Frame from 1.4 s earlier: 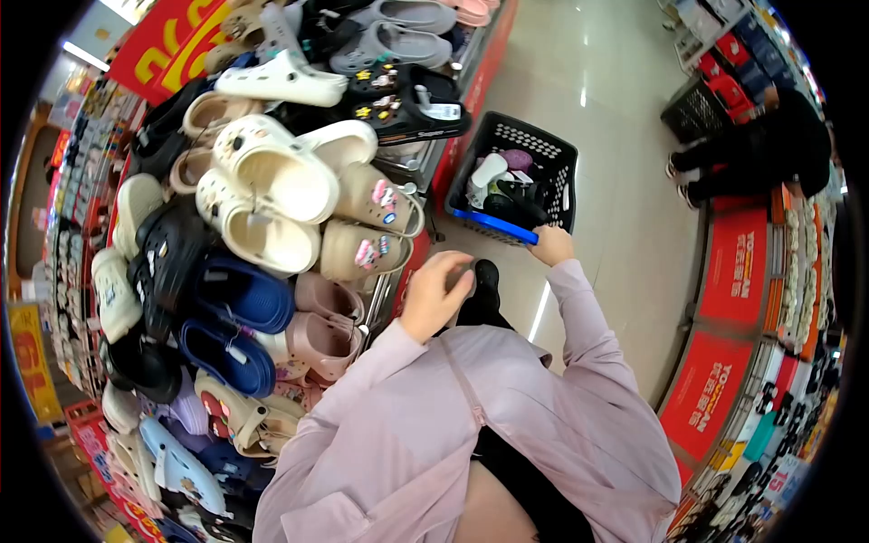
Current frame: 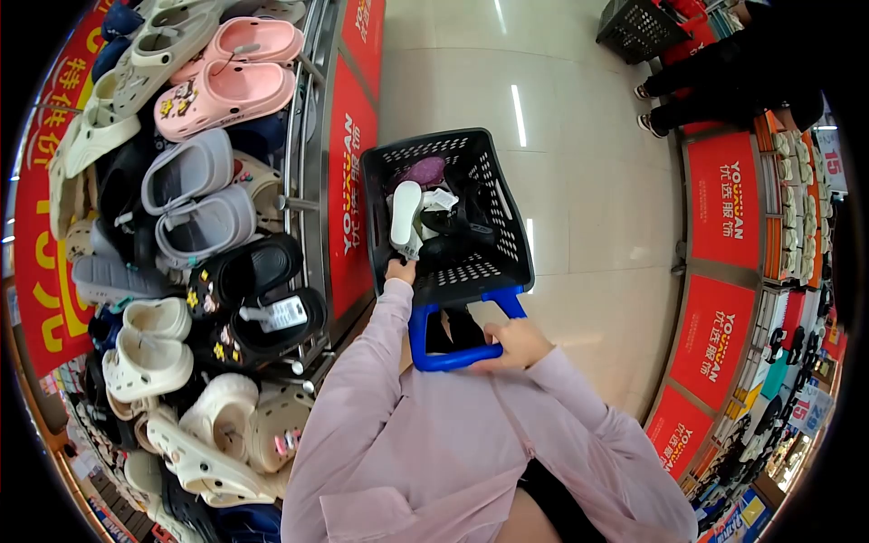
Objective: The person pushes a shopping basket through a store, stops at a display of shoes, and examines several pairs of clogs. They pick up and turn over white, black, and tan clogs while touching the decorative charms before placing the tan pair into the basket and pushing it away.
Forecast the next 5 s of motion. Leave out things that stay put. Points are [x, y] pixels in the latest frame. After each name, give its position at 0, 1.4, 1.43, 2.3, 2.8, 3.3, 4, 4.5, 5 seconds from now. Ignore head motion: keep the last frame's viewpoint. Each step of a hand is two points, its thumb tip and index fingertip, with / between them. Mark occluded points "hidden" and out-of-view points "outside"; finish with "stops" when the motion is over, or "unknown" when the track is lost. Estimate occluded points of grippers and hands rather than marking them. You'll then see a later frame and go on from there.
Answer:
black shopping basket with blue handle: [445, 224] [447, 223] [445, 223] [447, 214] [450, 210] [450, 210] [452, 212] [446, 201] [446, 197]
white clogs with green charms: [437, 204] [437, 204] [437, 204] [437, 204] [457, 200] [457, 195] [466, 205] [525, 216] outside
black clogs with gray straps: [459, 228] [437, 193] [436, 190] [431, 180] [431, 180] [431, 180] [431, 180] [431, 180] hidden
left hand: [414, 257]/[397, 258] [407, 182]/[411, 187] [404, 177]/[409, 184] [443, 246]/[445, 248] [453, 233]/[449, 232] [449, 230]/[444, 231] [432, 228]/[431, 227] [459, 215]/[457, 215] [430, 358]/[407, 388]
right hand: [477, 366]/[496, 343] [478, 331]/[493, 326] [477, 330]/[492, 325] [473, 325]/[488, 323] [474, 324]/[488, 321] [476, 321]/[489, 320] [483, 320]/[494, 319] [484, 318]/[496, 316] [513, 333]/[528, 287]

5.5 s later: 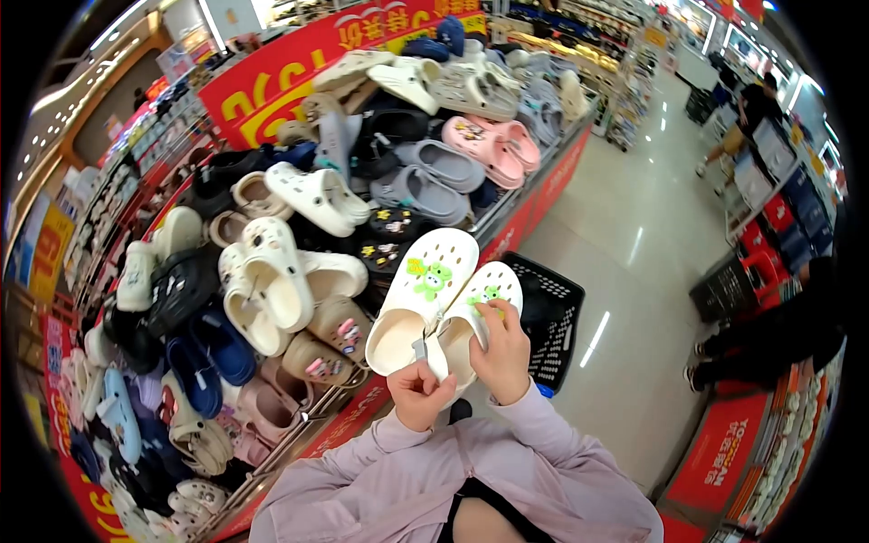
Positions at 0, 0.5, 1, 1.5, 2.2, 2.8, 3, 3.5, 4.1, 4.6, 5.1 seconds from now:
white clogs with green charms: [445, 305] [293, 394] [180, 476] [125, 448] [114, 365] [127, 374] [127, 374] [122, 374] [113, 343] [100, 373] [114, 336]
left hand: [451, 376]/[424, 393] [275, 461]/[275, 458] [216, 511]/[196, 482] [156, 469]/[144, 449] [143, 373]/[122, 366] [211, 468]/[189, 458] [217, 464]/[188, 457] [157, 381]/[129, 375] [150, 336]/[119, 326] [200, 454]/[171, 470] [113, 384]/[93, 381]
right hand: [475, 340]/[481, 309] [330, 428]/[310, 426] [207, 506]/[194, 510] [155, 467]/[143, 467] [152, 361]/[131, 344] [296, 409]/[290, 387] [354, 416]/[355, 394] [355, 386]/[354, 361] [374, 354]/[372, 329] [202, 402]/[183, 380] [112, 379]/[90, 351]

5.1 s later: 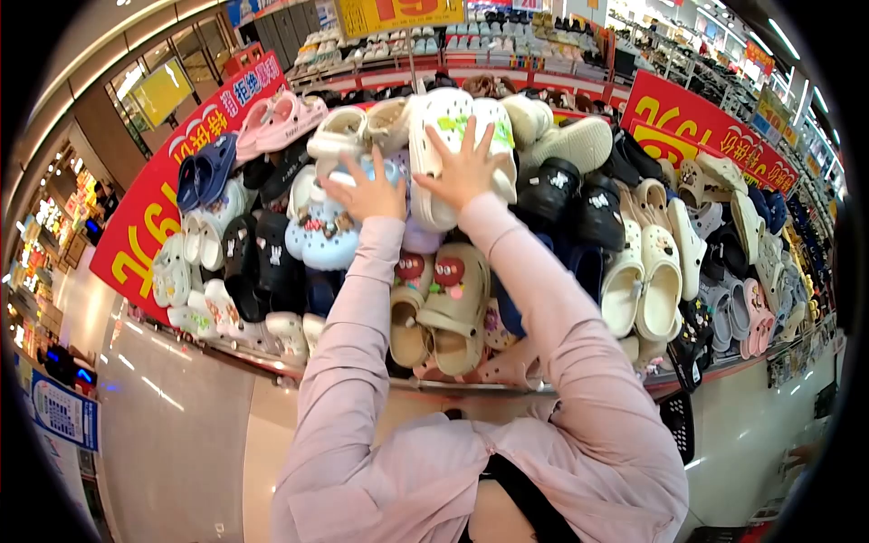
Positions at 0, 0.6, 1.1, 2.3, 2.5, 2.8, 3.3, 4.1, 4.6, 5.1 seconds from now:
white clogs with green charms: [462, 149] [461, 146] [462, 184] stops
tan clogs with red charms: [440, 305] [440, 305] [428, 324] [426, 326] [423, 328] [382, 329] [381, 344] [379, 332] [388, 331] [385, 325]
left hand: [402, 180]/[377, 149] [401, 167]/[372, 142] [445, 380]/[408, 337] [386, 337]/[391, 322] [387, 346]/[380, 328] [356, 348]/[347, 333] [351, 350]/[336, 336] [350, 351]/[338, 347] [390, 313]/[360, 284] [481, 381]/[466, 341]
right hand: [419, 177]/[430, 127] [407, 171]/[416, 128] [425, 366]/[444, 314] [454, 362]/[475, 303] [448, 366]/[468, 310] [414, 360]/[430, 312] [419, 362]/[409, 333] [395, 336]/[409, 305] [395, 338]/[394, 300] [515, 395]/[548, 361]

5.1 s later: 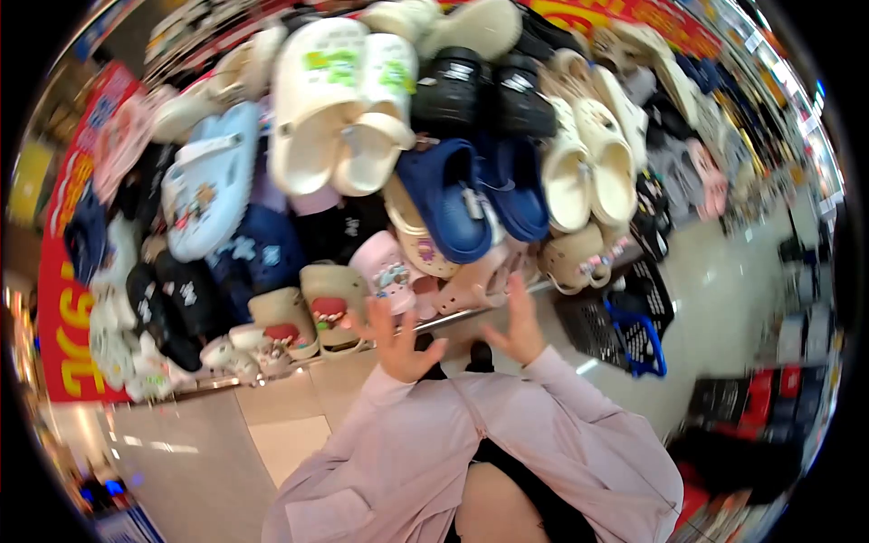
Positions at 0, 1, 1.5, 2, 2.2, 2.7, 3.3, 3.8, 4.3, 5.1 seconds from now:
black shopping basket with blue handle: [619, 319] [679, 330] [683, 323] [691, 301] [679, 302] [653, 308] [649, 310] [646, 309] [634, 304] [634, 304]
black clogs with gray straps: hidden [620, 302] [620, 302] [620, 302] [620, 302] [628, 300] [609, 298] [622, 315] [695, 285] [698, 313]
left hand: [443, 337]/[408, 305] [642, 349]/[647, 339] [649, 362]/[644, 346] [662, 333]/[648, 330] [645, 314]/[636, 309] [644, 298]/[653, 278] [625, 295]/[623, 277] [636, 307]/[631, 296] [711, 266]/[707, 258] [672, 315]/[663, 298]
right hand: [483, 326]/[508, 281] [648, 368]/[653, 366] [649, 373]/[651, 373] [664, 364]/[664, 364] [663, 356]/[660, 360] [646, 359]/[652, 364] [643, 360]/[643, 363] [643, 359]/[643, 363] [699, 339]/[701, 346] [722, 319]/[724, 316]

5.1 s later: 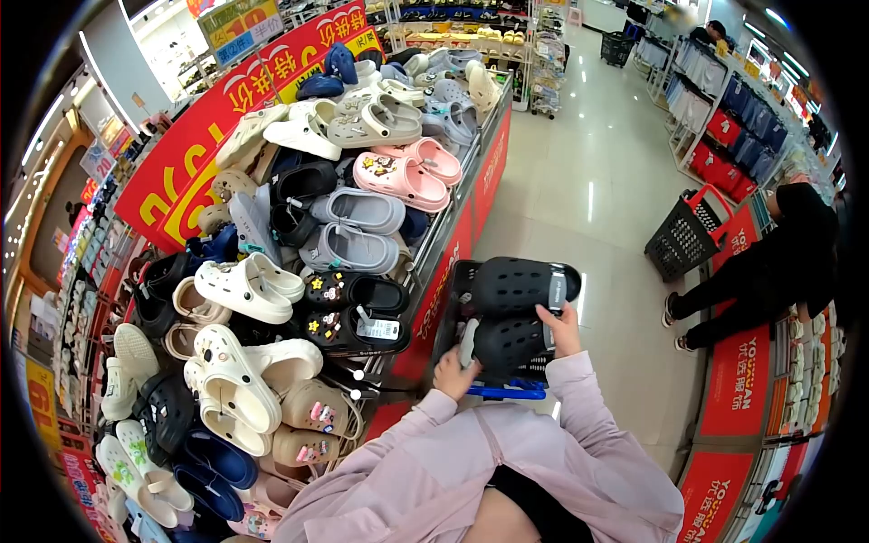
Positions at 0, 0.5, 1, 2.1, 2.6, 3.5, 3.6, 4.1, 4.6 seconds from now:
black shopping basket with blue handle: [468, 326] [497, 312] [506, 272] [527, 188] [528, 172] [531, 162] [531, 163] [539, 168] [546, 176]
black clogs with gray straps: [519, 312] [551, 319] [541, 280] [558, 206] [561, 182] [425, 72] stops
left hand: [478, 362]/[460, 348] [509, 363]/[494, 371] [500, 296]/[489, 301] [521, 185]/[514, 191] [521, 172]/[516, 177] [526, 166]/[518, 174] [527, 163]/[519, 172] [543, 159]/[535, 169] [580, 181]/[571, 195]
right hand: [537, 309]/[541, 296] [576, 307]/[576, 304] [563, 270]/[571, 265] [564, 172]/[574, 175] [567, 142]/[575, 146] [440, 76]/[440, 62] [466, 87]/[464, 77] [562, 178]/[570, 187] [595, 182]/[599, 187]

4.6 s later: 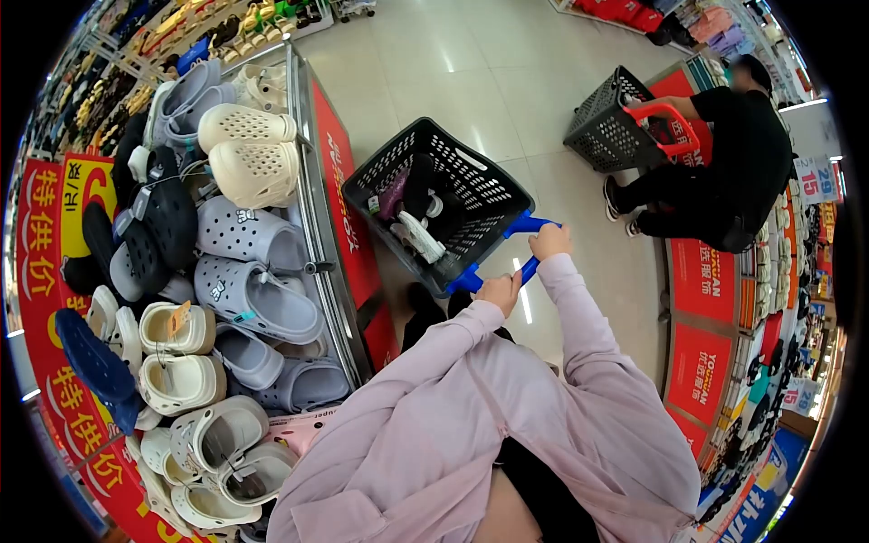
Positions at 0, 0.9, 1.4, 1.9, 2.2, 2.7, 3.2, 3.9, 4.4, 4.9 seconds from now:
black shopping basket with blue handle: [437, 206] [443, 201] [448, 202] [450, 199] [450, 200] [447, 199] [422, 232] stops
white clogs with black straps: [424, 197] [424, 197] [429, 200] [426, 199] [426, 198] [428, 185] [437, 195] [414, 204] [359, 501] outside
left hand: [520, 273]/[508, 289] [444, 227]/[439, 226] [445, 220]/[443, 215] [435, 208]/[433, 210] [444, 217]/[429, 202] [440, 220]/[429, 199] [458, 234]/[443, 208] [441, 315]/[388, 298] [447, 489]/[402, 512] outside
right hand: [536, 237]/[542, 237] [537, 221]/[541, 225] [541, 229]/[543, 228] [538, 230]/[541, 227] [541, 232]/[542, 229] [537, 222]/[542, 220] [488, 217]/[514, 197] [488, 276]/[479, 180] [483, 490]/[385, 433] outside

